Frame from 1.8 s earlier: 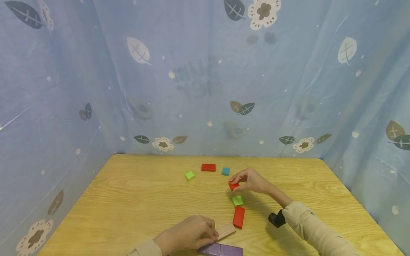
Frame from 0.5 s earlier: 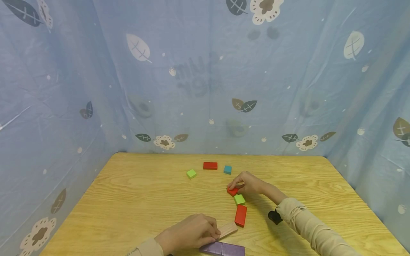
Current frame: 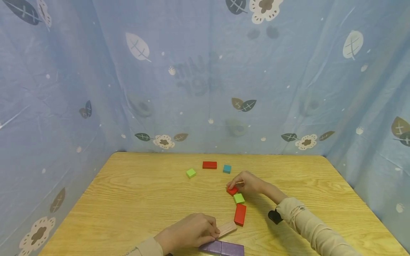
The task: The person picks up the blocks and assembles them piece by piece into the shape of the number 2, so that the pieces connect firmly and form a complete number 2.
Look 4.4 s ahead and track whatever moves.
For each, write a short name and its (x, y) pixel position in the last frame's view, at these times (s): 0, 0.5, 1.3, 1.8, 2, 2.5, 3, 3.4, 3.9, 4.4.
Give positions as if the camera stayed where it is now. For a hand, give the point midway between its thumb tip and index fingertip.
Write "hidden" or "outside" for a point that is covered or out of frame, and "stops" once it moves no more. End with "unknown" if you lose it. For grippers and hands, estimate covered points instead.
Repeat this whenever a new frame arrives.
small blue square block: (227, 169) (227, 169) (227, 169) (227, 168) (227, 166) (234, 157) (232, 160) (230, 161) (227, 176) (227, 183)
right hand: (234, 190) (235, 162) (230, 165) (228, 170) (229, 167) (235, 158) (235, 162) (232, 164) (229, 179) (228, 185)

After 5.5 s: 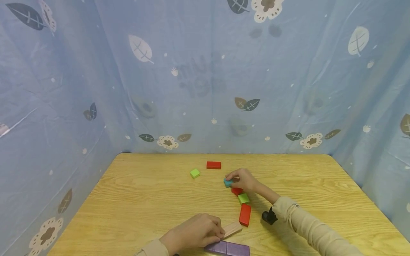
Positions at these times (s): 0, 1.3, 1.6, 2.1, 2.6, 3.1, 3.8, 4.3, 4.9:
long red rectangular block: (214, 165) (214, 165) (214, 165) (214, 165) (214, 165) (214, 165) (213, 166) (218, 155) (225, 152)
right hand: (230, 184) (231, 186) (231, 186) (230, 184) (226, 170) (224, 153) (219, 167) (224, 160) (231, 155)

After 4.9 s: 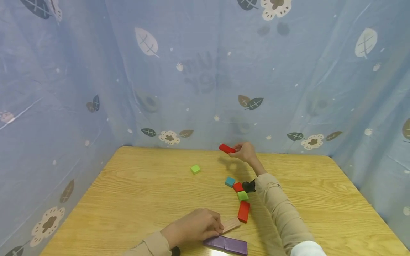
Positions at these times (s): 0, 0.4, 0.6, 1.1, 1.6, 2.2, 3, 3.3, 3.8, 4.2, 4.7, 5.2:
long red rectangular block: (227, 149) (221, 152) (219, 154) (214, 160) (216, 174) (215, 180) stops
right hand: (233, 153) (227, 156) (225, 158) (219, 165) (221, 175) (220, 182) (222, 184) (222, 183) (222, 181) (222, 156) (209, 156) (201, 167)

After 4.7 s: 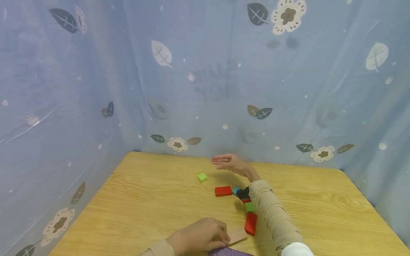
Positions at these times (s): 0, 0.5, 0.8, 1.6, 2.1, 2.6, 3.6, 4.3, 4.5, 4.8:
small green square block: (202, 177) (202, 177) (202, 177) (204, 169) (211, 162) (211, 164) (207, 178) (209, 188) (210, 192) (210, 194)
right hand: (217, 164) (208, 174) (207, 176) (204, 169) (212, 162) (212, 165) (207, 179) (208, 189) (211, 193) (211, 195)

